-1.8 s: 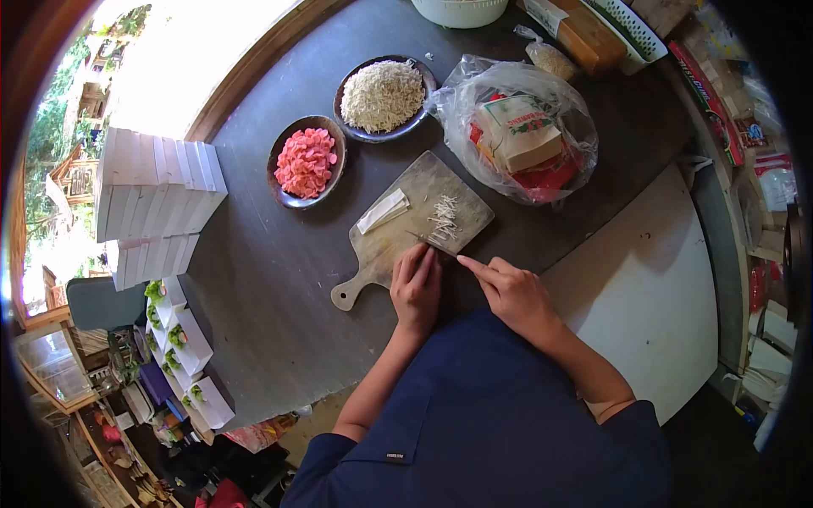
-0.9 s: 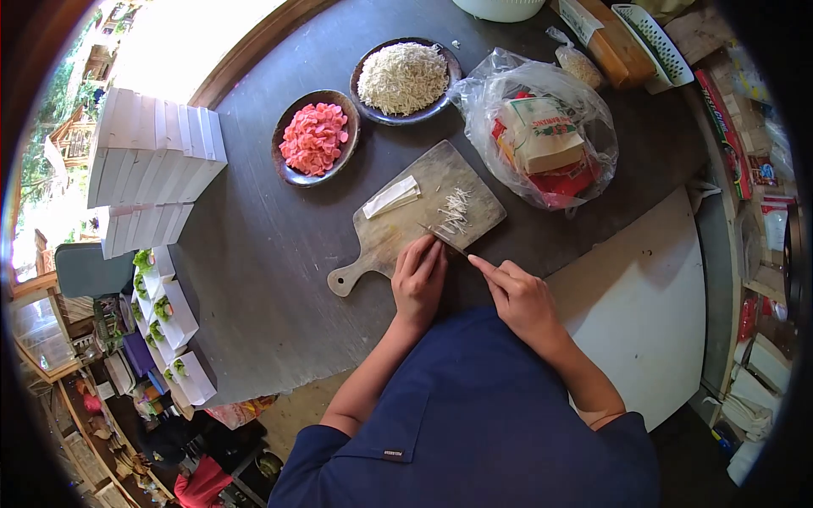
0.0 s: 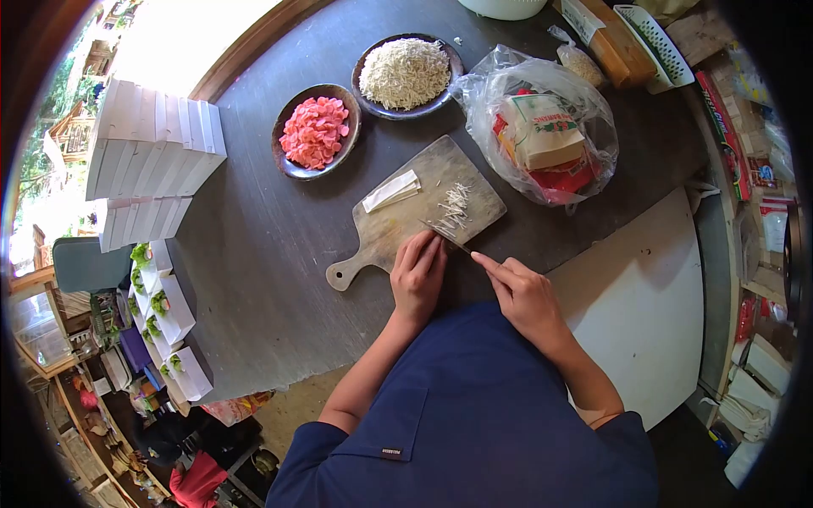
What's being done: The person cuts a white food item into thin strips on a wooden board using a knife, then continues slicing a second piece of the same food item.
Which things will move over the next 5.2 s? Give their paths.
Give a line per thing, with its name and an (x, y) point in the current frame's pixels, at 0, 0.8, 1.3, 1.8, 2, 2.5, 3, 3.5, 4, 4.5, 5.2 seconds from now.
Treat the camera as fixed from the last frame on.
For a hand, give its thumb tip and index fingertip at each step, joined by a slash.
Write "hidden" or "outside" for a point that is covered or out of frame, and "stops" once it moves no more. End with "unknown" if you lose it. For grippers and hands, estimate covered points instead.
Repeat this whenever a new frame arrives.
small kitchen knife: (456, 244) (463, 225) (467, 221) (463, 236) stops
right hand: (492, 277)/(473, 251) (494, 255)/(479, 230) (497, 254)/(483, 228) (497, 271)/(481, 244) stops

